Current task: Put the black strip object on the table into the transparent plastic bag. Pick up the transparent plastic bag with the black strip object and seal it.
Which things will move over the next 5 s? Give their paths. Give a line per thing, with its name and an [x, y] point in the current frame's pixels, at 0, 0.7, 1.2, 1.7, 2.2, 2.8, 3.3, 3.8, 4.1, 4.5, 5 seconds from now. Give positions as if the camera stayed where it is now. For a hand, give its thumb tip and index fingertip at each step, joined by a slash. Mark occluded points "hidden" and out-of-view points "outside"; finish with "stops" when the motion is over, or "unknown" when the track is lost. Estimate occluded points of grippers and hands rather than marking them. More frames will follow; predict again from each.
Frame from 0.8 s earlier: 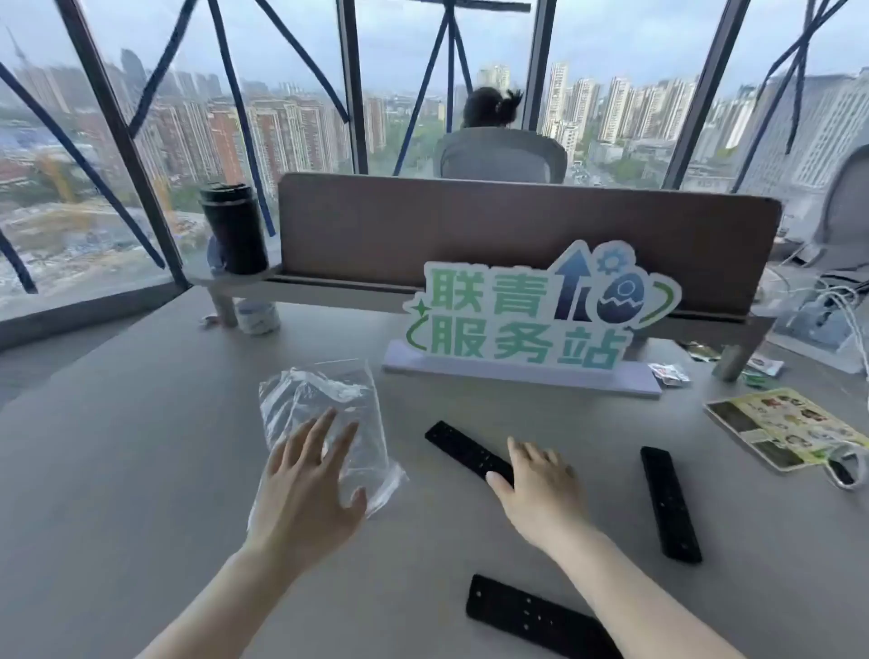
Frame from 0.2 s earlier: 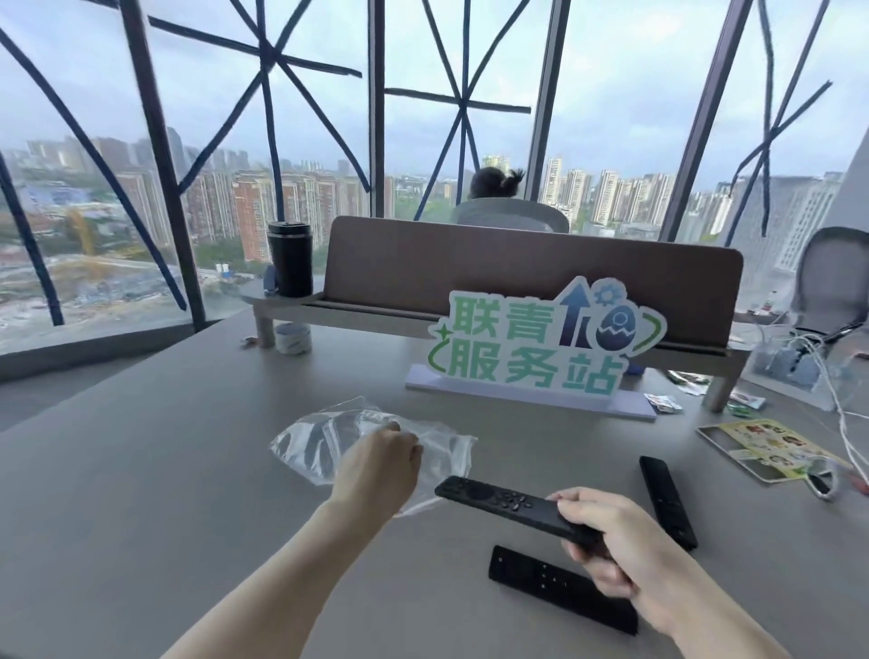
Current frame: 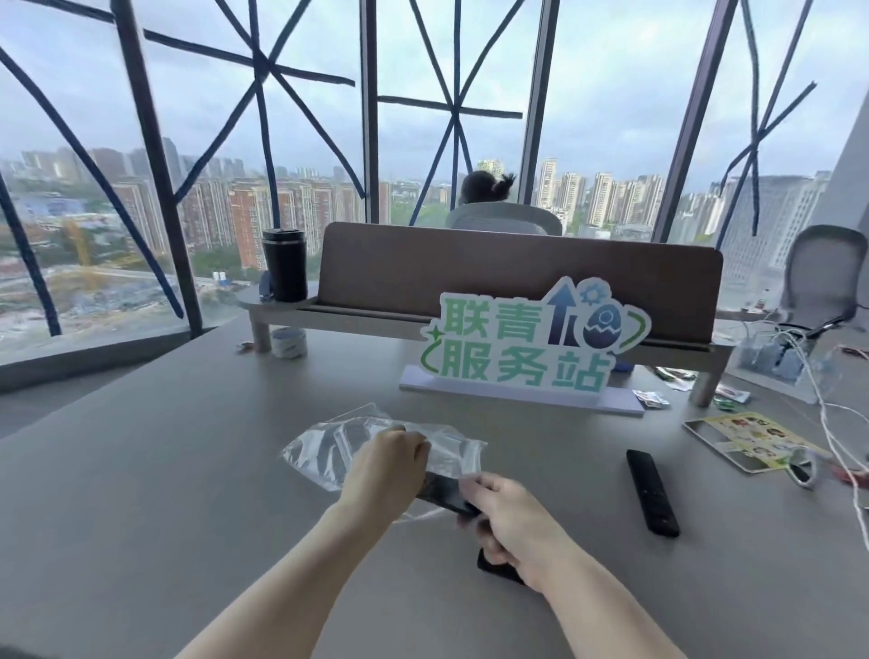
transparent plastic zip bag: [373, 459] [392, 483] [430, 487] [434, 490] [459, 494] [450, 513] [493, 485] [588, 508] [609, 517] [658, 531] [636, 529]
black remote control: [437, 490] [420, 508] [420, 508] [420, 508] [420, 508] [420, 508] [529, 589] outside outside outside outside
black remote control: [500, 568] [580, 582] [487, 516] [487, 516] hidden hidden hidden [560, 554] [587, 564] [624, 580] [633, 607]
black remote control: [652, 492] [652, 492] [652, 492] [652, 490] [678, 557] [500, 538] [542, 548] [606, 564] [630, 578] [673, 603] [691, 635]
left hand: [419, 441]/[411, 466] [449, 455]/[457, 448] [499, 442]/[502, 437] [481, 463]/[483, 479] [542, 449]/[541, 481] [526, 490]/[531, 487] [439, 450]/[458, 442] [509, 386]/[504, 368] [504, 377]/[503, 380] [604, 374]/[607, 382] [610, 363]/[610, 372]
right hand: [461, 483]/[453, 501] [593, 590]/[621, 601] [550, 512]/[538, 516] [650, 505]/[676, 522] [727, 575]/[729, 606] [549, 513]/[552, 478] [607, 449]/[593, 439] [674, 348]/[672, 359] [727, 371]/[726, 385] [632, 364]/[632, 374] [623, 362]/[631, 381]

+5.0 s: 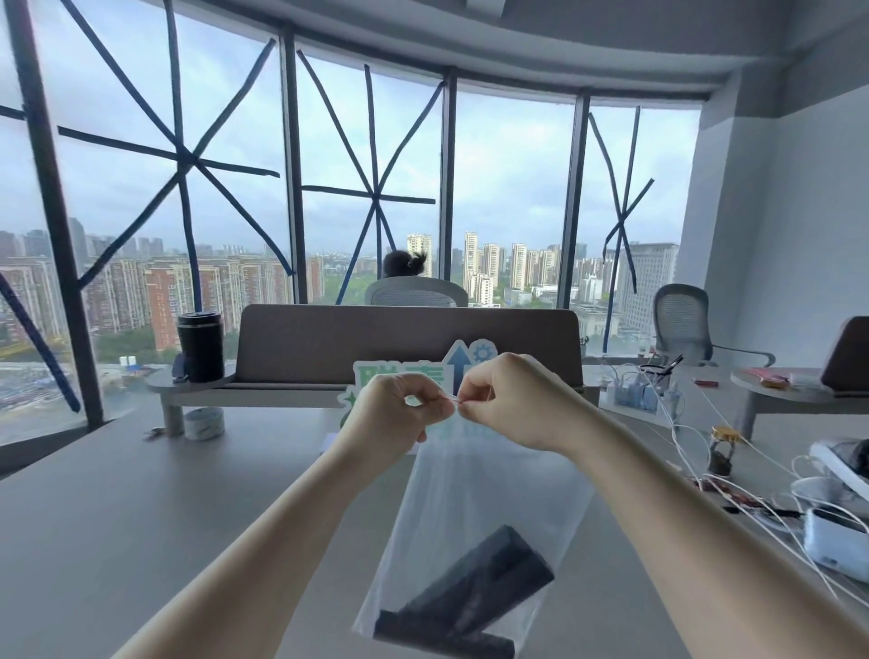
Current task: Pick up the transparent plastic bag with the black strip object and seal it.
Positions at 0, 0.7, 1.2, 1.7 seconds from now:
transparent plastic zip bag: [475, 530] [421, 520] [363, 507] [248, 424]
black remote control: [443, 637] [399, 627] [349, 609] [255, 461]
black remote control: [459, 582] [412, 564] [359, 548] [251, 436]
black remote control: [500, 595] [448, 578] [393, 558] [275, 443]
left hand: [451, 405]/[449, 411] [358, 403]/[360, 412] [286, 397]/[286, 402] [182, 379]/[182, 373]
right hand: [459, 403]/[465, 416] [501, 423]/[502, 436] [440, 391]/[456, 403] [303, 382]/[308, 393]

